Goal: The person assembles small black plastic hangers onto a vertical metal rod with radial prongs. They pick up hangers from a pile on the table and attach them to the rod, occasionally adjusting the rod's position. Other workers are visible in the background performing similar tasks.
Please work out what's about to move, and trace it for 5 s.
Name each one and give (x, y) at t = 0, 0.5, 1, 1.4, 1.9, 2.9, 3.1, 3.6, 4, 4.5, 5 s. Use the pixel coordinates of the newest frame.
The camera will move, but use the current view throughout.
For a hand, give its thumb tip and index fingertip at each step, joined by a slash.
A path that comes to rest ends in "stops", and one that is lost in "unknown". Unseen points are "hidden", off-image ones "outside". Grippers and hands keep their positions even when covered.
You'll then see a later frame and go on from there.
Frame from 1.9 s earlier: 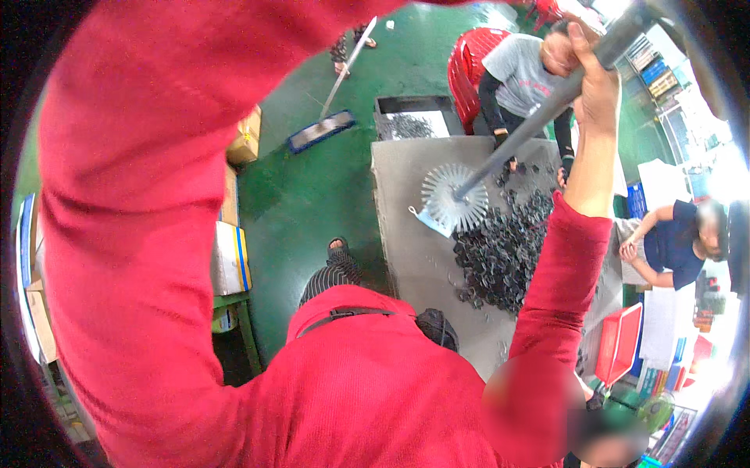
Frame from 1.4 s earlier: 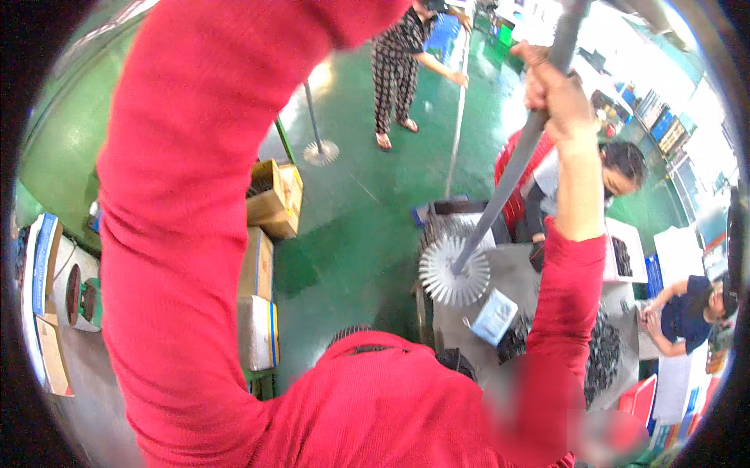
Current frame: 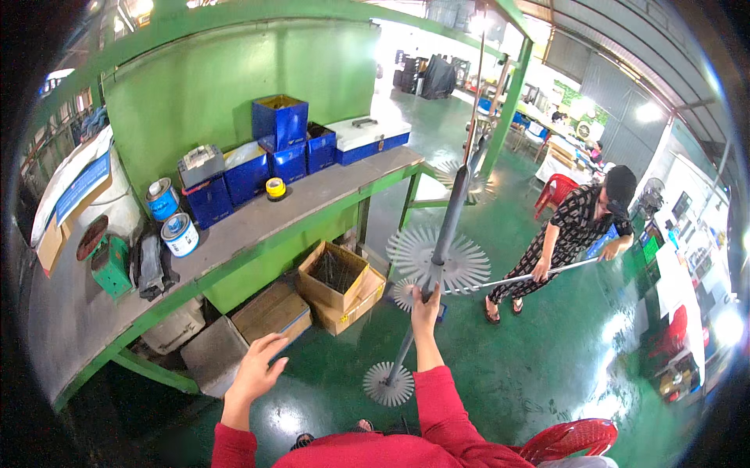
empty gray rod rack with radial prongs: (424, 298) (412, 300) (399, 290) (403, 303) stops
small metal hook: hidden hidden hidden hidden hidden (304, 410) (304, 409) (307, 460) outside hidden hidden
left hand: (287, 363)/(288, 341) (257, 387)/(253, 370) (247, 428)/(243, 415) (233, 427)/(237, 419) (237, 424)/(241, 421) (304, 409)/(303, 407) (303, 408)/(303, 405) (304, 456)/(307, 457) outside outside outside
right hand: (416, 291)/(432, 282) (410, 282)/(425, 273) (413, 266)/(423, 260) (397, 384)/(399, 381) outside (294, 456)/(304, 455) (296, 456)/(306, 456) (274, 467)/outside outside outside outside

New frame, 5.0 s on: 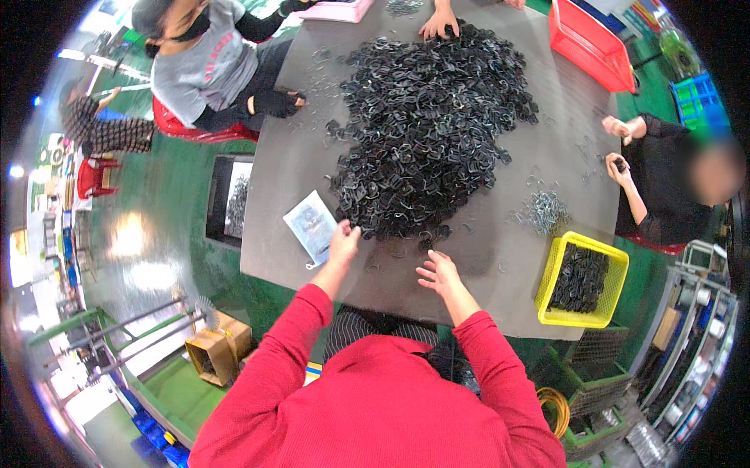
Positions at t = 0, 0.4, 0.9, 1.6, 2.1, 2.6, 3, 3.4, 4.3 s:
pile of black plastic hangers: (428, 129) (428, 129) (424, 133) (428, 119) (437, 101) (413, 118) stops
small heap of metal hooks: (544, 211) (544, 211) (544, 211) (544, 211) (544, 211) (545, 211) (532, 216) (483, 263) (463, 263)
left hand: (354, 228)/(344, 222) (358, 225)/(342, 229) (358, 220)/(346, 229) (410, 133)/(388, 150) (429, 104)/(413, 113) (531, 210)/(542, 190) (541, 204)/(550, 189) (480, 261)/(494, 243) (453, 239)/(472, 227)
right hand: (429, 250)/(433, 251) (432, 237)/(435, 245) (432, 224)/(427, 238) (471, 157)/(458, 154) (497, 138)/(504, 140) (565, 204)/(576, 199) (543, 203)/(552, 191) (484, 257)/(497, 244) (471, 254)/(480, 239)

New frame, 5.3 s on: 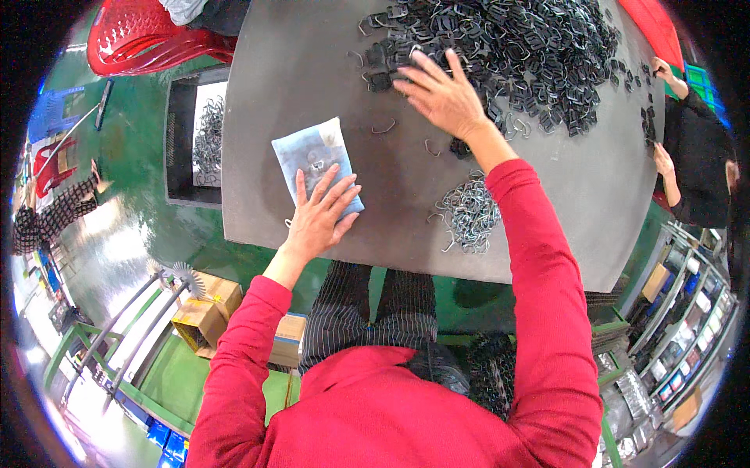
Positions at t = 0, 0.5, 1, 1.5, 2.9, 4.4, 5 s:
light blue pad: (316, 167) (318, 173) (282, 255) (248, 299) (250, 299) (319, 159) (321, 172)
pile of black plastic hangers: (504, 53) (510, 11) stops
small heap of metal hooks: (470, 213) (470, 213) (392, 179) (223, 145) (206, 141) hidden hidden
left hand: (351, 214)/(355, 184) (312, 183)/(282, 163) (284, 266)/(270, 244) (265, 311)/(251, 294) (264, 310)/(248, 291) (304, 158)/(307, 164) (378, 208)/(369, 209)
right hand: (412, 102)/(398, 85) (513, 211)/(535, 195) (374, 192)/(379, 163) (227, 162)/(216, 143) (368, 225)/(374, 186) (533, 338)/(536, 328) outside

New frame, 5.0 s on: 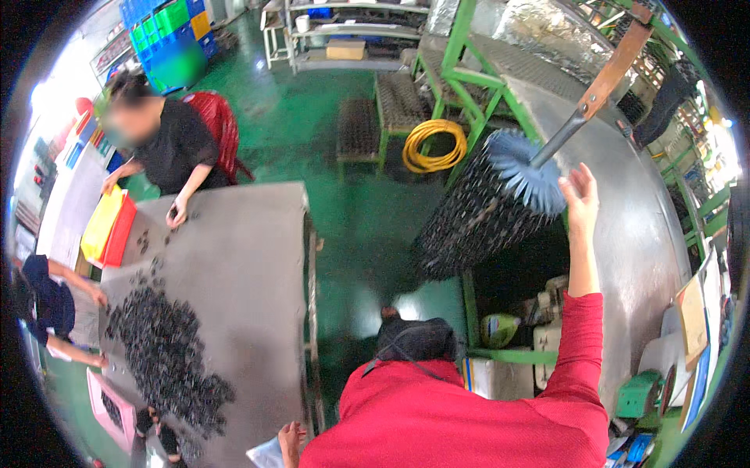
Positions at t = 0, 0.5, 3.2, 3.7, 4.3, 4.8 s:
light blue pad: (267, 454) hidden outside outside (290, 465) (290, 465)
rod rack loaded with black hangers: (486, 211) (475, 219) (129, 331) (139, 370) (142, 454) hidden
left hand: (293, 420)/(299, 423) (332, 342)/(330, 349) (281, 465)/(274, 447) outside/(304, 458) (324, 459)/(315, 444) unknown
right hand: (555, 180)/(573, 164) (528, 142)/(529, 135) unknown

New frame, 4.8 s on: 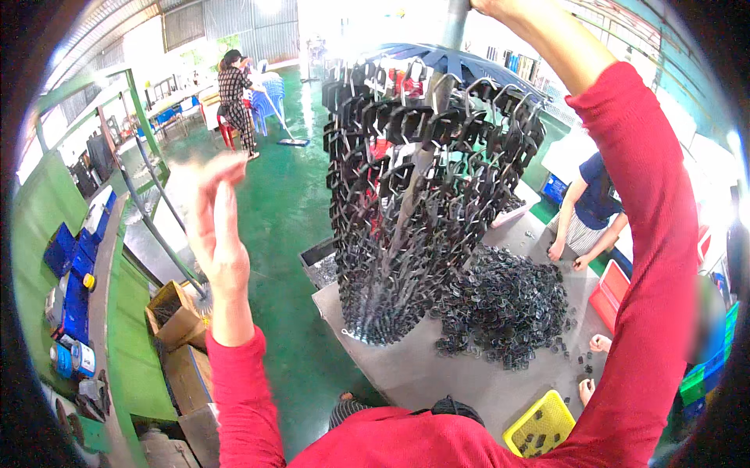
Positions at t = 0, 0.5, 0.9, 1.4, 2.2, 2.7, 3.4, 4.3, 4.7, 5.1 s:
rod rack loaded with black hangers: (410, 199) (387, 194) (377, 195) (404, 186) (424, 187) (418, 187) (433, 186) (430, 179) (448, 172) (438, 177)
chain of black hangers and hooks: hidden hidden hidden hidden (462, 192) (462, 192) (476, 190) (482, 199) (488, 215) (501, 268)
left hand: (227, 186)/(235, 160) (477, 95)/(465, 49) (472, 104)/(480, 47) (459, 105)/(475, 63) (461, 95)/(488, 67) (450, 100)/(486, 67) (479, 101)/(500, 79) (476, 99)/(490, 78) (497, 111)/(507, 77) unknown
right hand: outside outside outside outside (485, 138)/(494, 117) (488, 132)/(490, 116) (499, 129)/(497, 117) (505, 124)/(499, 115) (517, 135)/(510, 127) (555, 180)/(550, 173)

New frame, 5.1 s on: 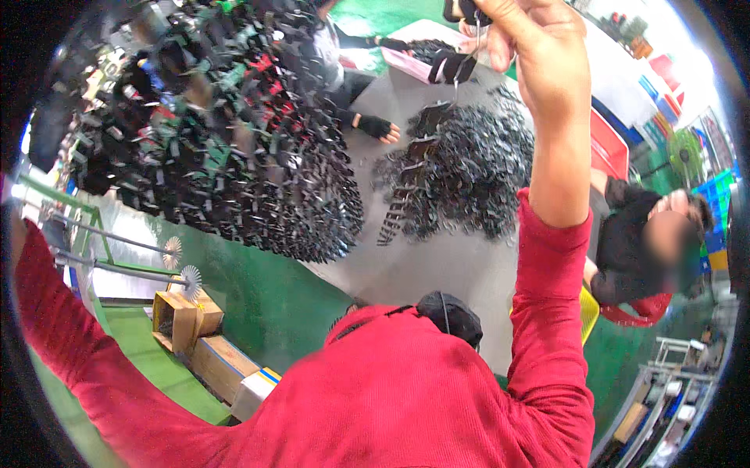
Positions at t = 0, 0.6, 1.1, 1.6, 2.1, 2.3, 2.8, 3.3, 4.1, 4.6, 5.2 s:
rod rack loaded with black hangers: (159, 87) (178, 96) (124, 122) (132, 128) (141, 125) (138, 129) (121, 124) (126, 110) (146, 105) (118, 112) (133, 126)
chain of black hangers and hooks: hidden hidden (250, 59) (248, 59) (261, 67) (342, 84) hidden hidden hidden hidden hidden
chain of black hangers and hooks: hidden hidden hidden hidden hidden hidden (244, 37) (244, 37) (291, 73) hidden hidden
right hand: outside (496, 126)/(503, 110) outside outside outside outside (543, 101)/(547, 94) outside outside (554, 102)/(560, 98) outside

